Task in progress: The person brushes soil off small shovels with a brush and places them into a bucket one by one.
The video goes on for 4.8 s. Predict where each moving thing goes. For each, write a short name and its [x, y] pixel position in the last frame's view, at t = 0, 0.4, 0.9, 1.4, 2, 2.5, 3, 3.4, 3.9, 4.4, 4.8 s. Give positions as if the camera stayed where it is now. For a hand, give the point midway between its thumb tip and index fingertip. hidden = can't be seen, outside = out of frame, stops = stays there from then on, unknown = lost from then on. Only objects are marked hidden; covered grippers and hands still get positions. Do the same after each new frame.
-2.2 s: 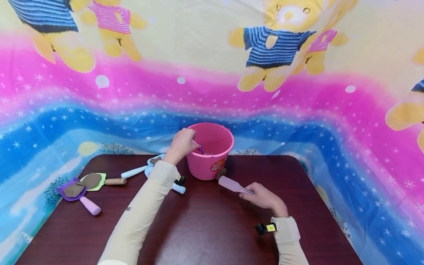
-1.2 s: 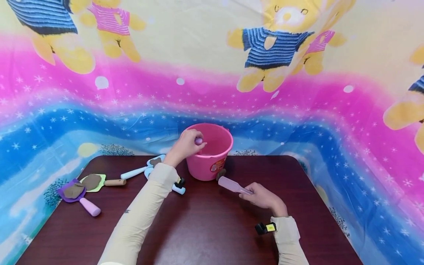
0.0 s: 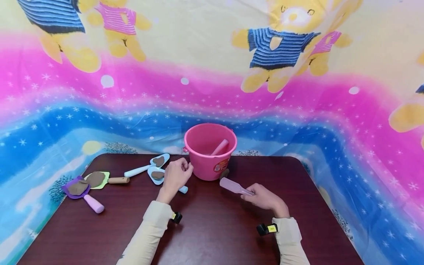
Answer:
pink cleaning brush: [236, 188] [236, 188] [237, 187] [237, 187] [234, 186] [224, 183] [209, 183] [203, 187] [203, 187] [205, 186] [207, 185]
light blue shovel: [162, 180] [163, 179] [167, 178] [163, 189] [165, 194] [182, 192] [195, 189] [191, 186] [193, 186] [192, 184] [189, 183]
left hand: [190, 167] [181, 183] [168, 192] [152, 199] [155, 203] [174, 200] [187, 197] [187, 196] [186, 195] [185, 191] [182, 189]
right hand: [247, 202] [247, 202] [248, 201] [249, 201] [246, 201] [236, 200] [217, 201] [212, 204] [212, 204] [213, 203] [214, 201]

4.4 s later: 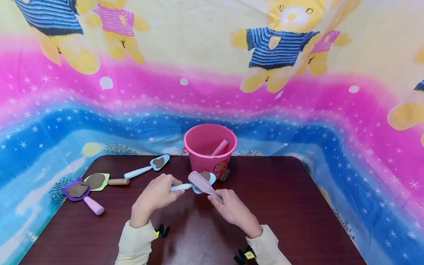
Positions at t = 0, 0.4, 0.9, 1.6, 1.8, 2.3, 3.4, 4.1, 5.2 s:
pink cleaning brush: [205, 187] [207, 186] [215, 181] [216, 181] [213, 182] [207, 186] [207, 184] [213, 180] [215, 179]
light blue shovel: [192, 185] [189, 184] [181, 185] [181, 186] [185, 186] [191, 186] [193, 184] [189, 184] [187, 183]
right hand: [214, 203] [214, 202] [220, 197] [223, 197] [219, 198] [215, 202] [217, 203] [223, 197] [223, 196]

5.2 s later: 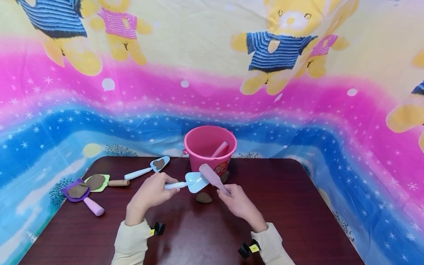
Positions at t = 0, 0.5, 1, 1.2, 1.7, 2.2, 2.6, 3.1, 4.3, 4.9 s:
pink cleaning brush: [215, 180] [206, 185] [204, 186] [205, 185] [210, 181] [215, 179] [217, 177] [221, 177] [209, 181] [205, 186]
right hand: [223, 197] [214, 203] [209, 203] [211, 202] [216, 199] [221, 197] [224, 195] [227, 193] [216, 199] [211, 203]

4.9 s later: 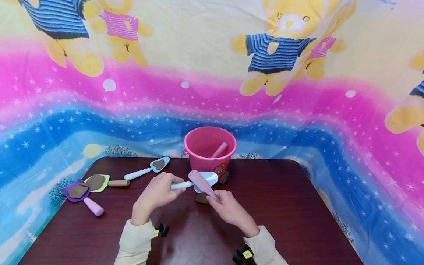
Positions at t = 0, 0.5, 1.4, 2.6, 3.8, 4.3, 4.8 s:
pink cleaning brush: [205, 186] [211, 183] [219, 178] [220, 178] [220, 176] [219, 174] [216, 176]
light blue shovel: [193, 183] [190, 183] [184, 182] [186, 179] [196, 182] [197, 176] [198, 174]
left hand: [187, 188] [183, 187] [177, 187] [179, 188] [190, 191] [193, 189] [194, 186]
right hand: [211, 203] [217, 200] [225, 195] [227, 195] [226, 194] [225, 193] [222, 195]

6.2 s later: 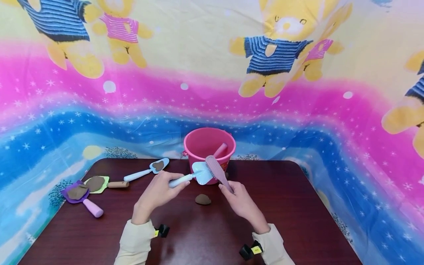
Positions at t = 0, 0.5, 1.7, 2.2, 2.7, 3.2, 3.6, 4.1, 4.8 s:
pink cleaning brush: [219, 173] [224, 170] [211, 178] [207, 180] [213, 176] [221, 171] [226, 168] [215, 174] [207, 180]
right hand: [224, 192] [230, 189] [215, 196] [213, 199] [219, 195] [226, 190] [231, 187] [221, 194] [213, 200]

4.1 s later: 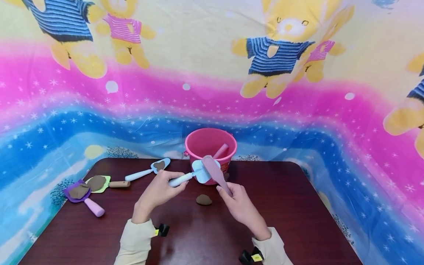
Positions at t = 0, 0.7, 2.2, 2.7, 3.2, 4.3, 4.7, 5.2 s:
pink cleaning brush: [217, 174] [208, 180] [225, 170] [229, 169] [214, 176] [216, 175] [223, 171] [228, 170]
right hand: [223, 195] [214, 200] [230, 189] [234, 187] [219, 196] [222, 195] [228, 190] [233, 188]

